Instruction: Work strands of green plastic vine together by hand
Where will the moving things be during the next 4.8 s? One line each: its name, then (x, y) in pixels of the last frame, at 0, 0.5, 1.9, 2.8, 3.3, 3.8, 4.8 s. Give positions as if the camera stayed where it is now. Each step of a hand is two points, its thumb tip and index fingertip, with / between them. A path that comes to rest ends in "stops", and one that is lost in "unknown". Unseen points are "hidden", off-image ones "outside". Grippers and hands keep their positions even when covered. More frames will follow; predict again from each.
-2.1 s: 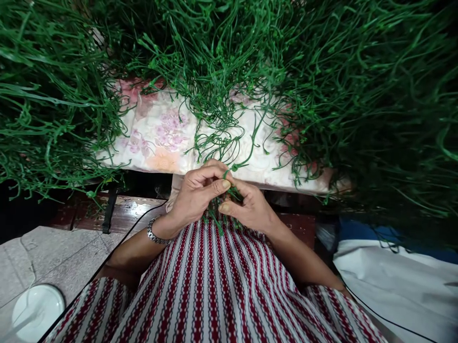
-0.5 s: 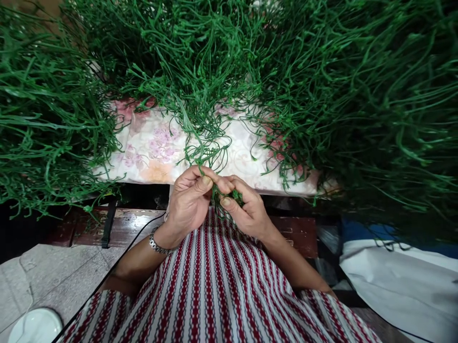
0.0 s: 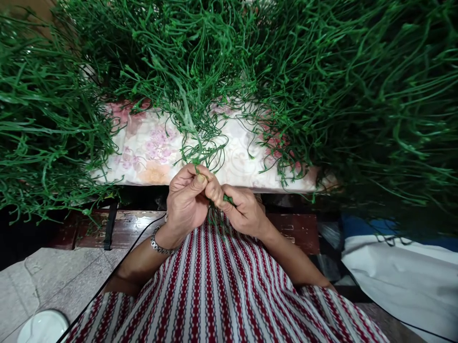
small bunch of green plastic vine: (223, 197) (221, 208) (236, 193) (215, 197) (222, 192) (222, 195) (252, 218)
left hand: (210, 174)/(209, 178) (215, 182)/(213, 188) (135, 192)/(134, 182) (201, 197)/(209, 195) (206, 194)/(214, 193) (205, 195)/(210, 199) unknown
right hand: (216, 200)/(221, 208) (216, 218)/(225, 225) (224, 195)/(223, 189) (200, 224)/(201, 188) (211, 197)/(211, 189) (213, 203)/(211, 194) (242, 215)/(242, 225)

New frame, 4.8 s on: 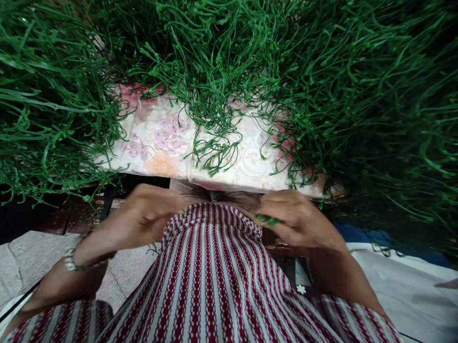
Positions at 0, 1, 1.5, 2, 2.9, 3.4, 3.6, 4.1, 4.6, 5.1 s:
small bunch of green plastic vine: (266, 220) (230, 195) (254, 247) (243, 183) (239, 190) (241, 193) (243, 193) (235, 197) (238, 199) (231, 202)
right hand: (256, 217)/(254, 226) (225, 196)/(225, 200) (245, 241)/(256, 250) (228, 182)/(227, 176) (229, 187)/(227, 184) (230, 192)/(227, 183) (230, 192)/(224, 184) (230, 196)/(226, 194) (222, 201)/(227, 201) (217, 206)/(221, 208)

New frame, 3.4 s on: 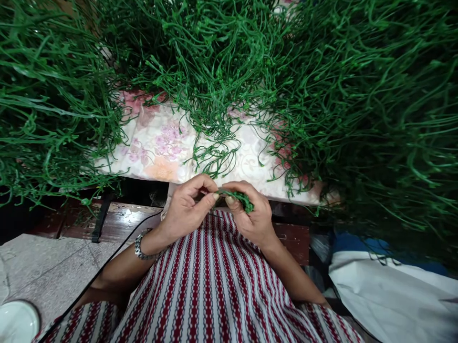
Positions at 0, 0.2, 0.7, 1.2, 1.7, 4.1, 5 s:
small bunch of green plastic vine: (238, 199) (240, 200) (232, 203) (235, 205) (228, 208) hidden hidden
tangled green plastic vine sprigs: (216, 156) (216, 156) (216, 156) (216, 156) (216, 156) (216, 165) (238, 186)
left hand: (218, 194)/(217, 197) (218, 193)/(216, 197) (227, 200)/(229, 191) (223, 199)/(227, 204) (216, 188)/(212, 204) unknown
right hand: (227, 198)/(224, 190) (227, 198)/(222, 190) (227, 202)/(223, 200) (219, 207)/(224, 207) (214, 212)/(218, 214) (234, 163)/(235, 165) (252, 193)/(247, 190)

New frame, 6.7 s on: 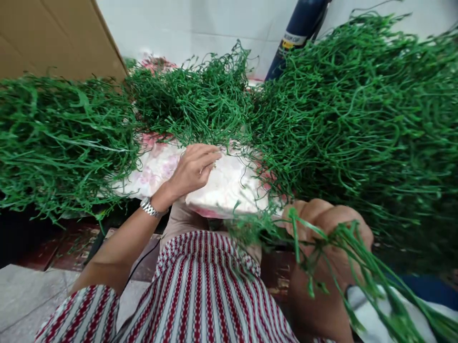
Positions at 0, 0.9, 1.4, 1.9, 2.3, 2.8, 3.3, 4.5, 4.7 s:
tangled green plastic vine sprigs: hidden (237, 197) (214, 194) (212, 190) (211, 187) (218, 187) (209, 184) (216, 190) (215, 188)
left hand: (215, 165)/(224, 159) (198, 172)/(196, 169) (199, 185)/(206, 182) (192, 197)/(195, 188) (211, 194)/(212, 196) (211, 198)/(210, 203) (207, 188)/(201, 195) (215, 203)/(210, 201) (211, 203)/(211, 203)

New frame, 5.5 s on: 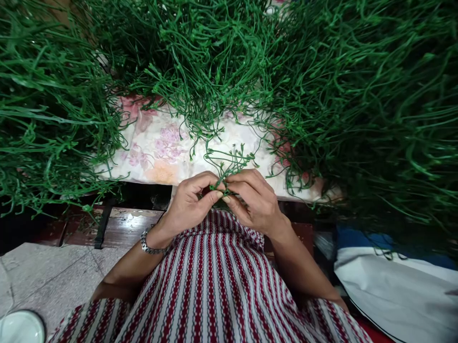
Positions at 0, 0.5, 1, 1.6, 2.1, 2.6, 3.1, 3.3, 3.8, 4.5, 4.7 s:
tangled green plastic vine sprigs: (226, 173) (227, 175) (229, 181) (227, 188) (217, 206) (214, 177) (214, 176) (214, 178) (208, 172) (198, 168) (211, 167)
left hand: (223, 192)/(224, 193) (220, 193)/(212, 202) (218, 201)/(209, 212) (224, 217)/(201, 221) (210, 243)/(194, 248) (223, 184)/(216, 191) (221, 183)/(212, 181) (222, 183)/(211, 181) (217, 168)/(204, 170) (199, 154)/(190, 157) (211, 167)/(203, 171)
right hand: (225, 198)/(226, 191) (224, 200)/(224, 193) (220, 207)/(225, 201) (220, 217)/(224, 218) (226, 242)/(238, 246) (277, 191)/(264, 192) (215, 200)/(215, 179) (217, 196)/(216, 187) (215, 191)/(220, 202) (299, 184)/(287, 188) (282, 174)/(272, 171)

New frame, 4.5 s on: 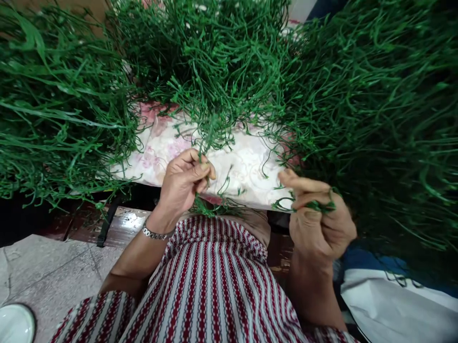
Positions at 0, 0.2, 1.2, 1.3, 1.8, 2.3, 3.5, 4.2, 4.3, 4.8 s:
tangled green plastic vine sprigs: (211, 176) (223, 176) (243, 200) (243, 200) (242, 207) (240, 213) (231, 213) (230, 241) (232, 245) (228, 205)
left hand: (213, 164)/(203, 166) (223, 177)/(215, 179) (233, 206)/(218, 216) (234, 206)/(221, 218) (228, 213)/(212, 223) (226, 212)/(237, 213) (223, 208)/(220, 214) (222, 235)/(216, 246) (208, 240)/(205, 253) (214, 183)/(205, 185)
right hand: (310, 200)/(298, 203) (293, 189)/(283, 185) (230, 214)/(224, 181) (229, 215)/(224, 183) (237, 203)/(235, 193) (228, 208)/(229, 202) (220, 217)/(227, 205) (223, 240)/(235, 237) (238, 241)/(252, 239) (236, 205)/(239, 203)

